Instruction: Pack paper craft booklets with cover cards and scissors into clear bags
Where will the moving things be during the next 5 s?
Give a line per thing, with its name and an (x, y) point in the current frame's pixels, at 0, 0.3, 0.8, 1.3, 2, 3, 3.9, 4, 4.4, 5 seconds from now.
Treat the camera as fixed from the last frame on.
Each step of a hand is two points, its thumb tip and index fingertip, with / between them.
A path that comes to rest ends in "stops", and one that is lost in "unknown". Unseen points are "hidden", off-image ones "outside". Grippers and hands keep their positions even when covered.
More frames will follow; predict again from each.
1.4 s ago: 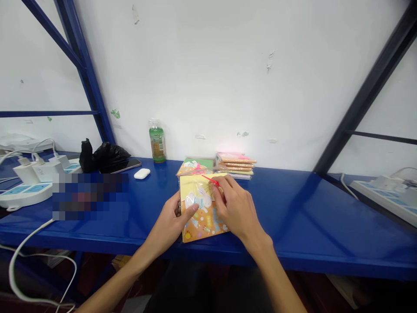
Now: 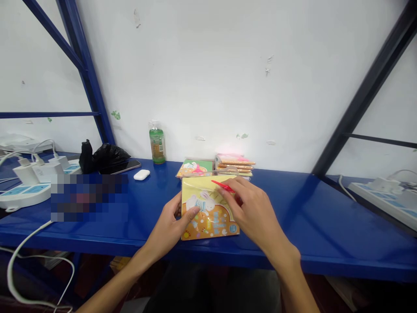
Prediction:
yellow booklet with rabbit card in clear bag: (210, 208) (210, 207) (212, 208) (215, 209) (216, 211) stops
pink scissors: (223, 186) (230, 183) (238, 177) (233, 187) (237, 185) (231, 192) (238, 190) (239, 190) (245, 193) (220, 206)
left hand: (201, 207)/(199, 189) (201, 207)/(200, 192) (201, 209)/(202, 192) (202, 211)/(204, 194) (204, 212)/(205, 195) (205, 214)/(207, 197) (204, 214)/(206, 195) stops
right hand: (222, 189)/(221, 190) (226, 187)/(227, 194) (238, 184)/(237, 182) (236, 191)/(233, 194) (242, 192)/(241, 198) (245, 196)/(228, 187) (261, 192)/(246, 185) (263, 191)/(247, 184) (268, 186)/(251, 181) (243, 199)/(224, 192)

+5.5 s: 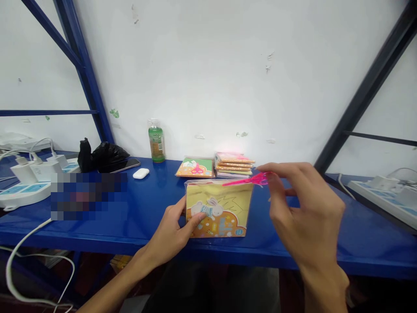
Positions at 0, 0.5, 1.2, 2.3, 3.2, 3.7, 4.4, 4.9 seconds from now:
pink scissors: (250, 181) (231, 191) (226, 196) (218, 200) (214, 206) (213, 209) stops
right hand: (275, 177)/(260, 169) (253, 188)/(236, 179) (249, 192)/(229, 186) (231, 191)/(222, 184) (226, 199)/(216, 195) (222, 201)/(219, 201) stops

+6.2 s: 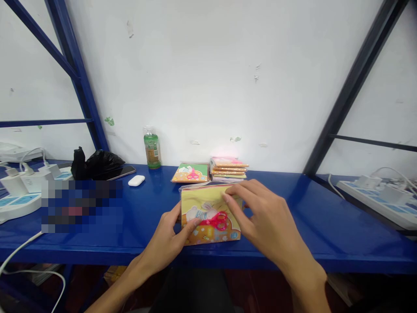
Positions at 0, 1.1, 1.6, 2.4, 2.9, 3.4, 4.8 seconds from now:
yellow booklet with rabbit card in clear bag: (212, 214) (208, 215) (204, 216) (207, 218) (207, 217) (203, 222) (201, 220)
pink scissors: (214, 222) (209, 229) (202, 232) (204, 232) (203, 233) (203, 236) (201, 236)
left hand: (199, 217)/(200, 199) (196, 216)/(198, 200) (177, 204)/(173, 184) (174, 211)/(175, 200) (174, 210)/(177, 208) (171, 216)/(161, 211) (180, 216)/(180, 202)
right hand: (227, 197)/(226, 200) (244, 192)/(238, 190) (242, 197)/(237, 197) (234, 196)/(237, 193) (229, 200)/(226, 199) (228, 203)/(225, 206) (230, 201)/(223, 203)

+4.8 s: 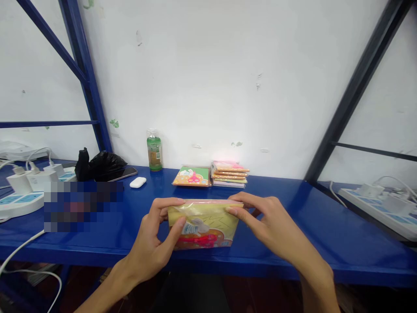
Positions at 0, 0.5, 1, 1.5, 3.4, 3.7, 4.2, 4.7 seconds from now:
yellow booklet with rabbit card in clear bag: (203, 224) (192, 169) (197, 173) (196, 171) (192, 171) stops
pink scissors: (201, 240) (190, 173) stops
pink paper booklet: (229, 166) (229, 166) (229, 166) (229, 166) hidden (209, 210) (203, 208) (183, 206)
orange rabbit cover card: hidden hidden hidden hidden hidden (228, 211) (221, 207) (201, 210)
pink scissors: hidden hidden hidden hidden hidden (224, 190) (222, 192) (204, 195)
clear plastic bag: hidden hidden hidden hidden hidden (220, 208) (207, 207) (241, 208)
left hand: (181, 220)/(181, 205) (186, 153)/(178, 145) (202, 182)/(203, 174) (197, 180)/(197, 170) (204, 208)/(202, 197) (192, 207)/(190, 200) (185, 203)/(191, 207) (179, 203)/(176, 205)
right hand: (231, 206)/(224, 207) (265, 189)/(258, 196) (261, 189)/(256, 196) (242, 188)/(238, 190) unknown

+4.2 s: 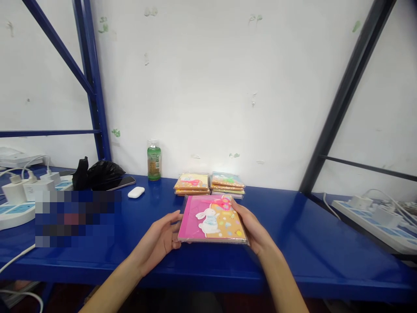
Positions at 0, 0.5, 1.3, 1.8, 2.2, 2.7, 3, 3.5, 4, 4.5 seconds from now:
pink paper booklet: (205, 220) (187, 218) (188, 217) (169, 214) (156, 214) stops
orange rabbit cover card: (223, 220) (204, 222) (205, 220) (203, 214) stops
pink scissors: (222, 203) (205, 206) (219, 214) (228, 218) stops
clear plastic bag: (213, 220) (241, 221) (284, 236) stops
turquoise paper booklet: (227, 180) (227, 180) (227, 180) (227, 180) (227, 180) (253, 182) (229, 224) (212, 235) (197, 224) (193, 218)
orange rabbit cover card: hidden hidden hidden hidden hidden (251, 187) (244, 232) (231, 241) (214, 226) (209, 219)
green scissors: (229, 180) (229, 180) (229, 180) (229, 180) (229, 180) (255, 182) (248, 214) (230, 220) (211, 212) (207, 207)
clear plastic bag: (227, 180) (227, 180) (227, 180) (227, 180) (227, 180) (252, 183) (233, 226) (218, 237) (204, 225) (259, 219)
left hand: (186, 215)/(192, 218) (180, 214)/(177, 217) (179, 216)/(178, 212) (156, 208)/(158, 206) (153, 205)/(146, 198) (167, 208)/(167, 205) (189, 228)/(191, 206) (190, 222)/(193, 227) (184, 217)/(184, 221) (182, 219)/(184, 217)
right hand: (227, 200)/(221, 204) (244, 201)/(241, 198) (212, 214)/(218, 231) (230, 203)/(230, 211) (241, 175)/(244, 182) (264, 183)/(263, 186) (256, 201)/(255, 209) (234, 201)/(228, 209) (222, 205)/(221, 197) (270, 197)/(264, 192)

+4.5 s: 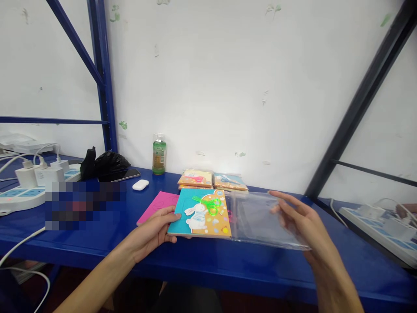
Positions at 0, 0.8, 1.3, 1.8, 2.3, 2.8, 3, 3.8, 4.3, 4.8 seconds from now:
turquoise paper booklet: (195, 214) (197, 219) (196, 218) (199, 218) (176, 212) (172, 223) stops
orange rabbit cover card: (211, 217) (214, 223) (214, 221) (216, 219) (228, 219) (226, 222) stops
green scissors: (210, 204) (212, 210) (238, 202) hidden hidden hidden hidden hidden hidden hidden
clear plastic bag: (264, 220) (277, 216) stops
left hand: (184, 214)/(186, 212) (187, 216)/(187, 212) (186, 215)/(189, 210) (187, 219)/(190, 212) (165, 204)/(165, 201) (159, 206)/(155, 211) (153, 199)/(147, 207) (146, 197)/(144, 207) (145, 199)/(144, 209) (146, 204)/(146, 213)
right hand: (276, 199)/(270, 193) (224, 206)/(227, 197) (244, 199)/(243, 200) (227, 201)/(224, 209) (242, 207)/(241, 210) (248, 199)/(245, 202) (251, 196)/(247, 205) (257, 196)/(252, 211) (255, 197)/(251, 211) (253, 197)/(250, 211)

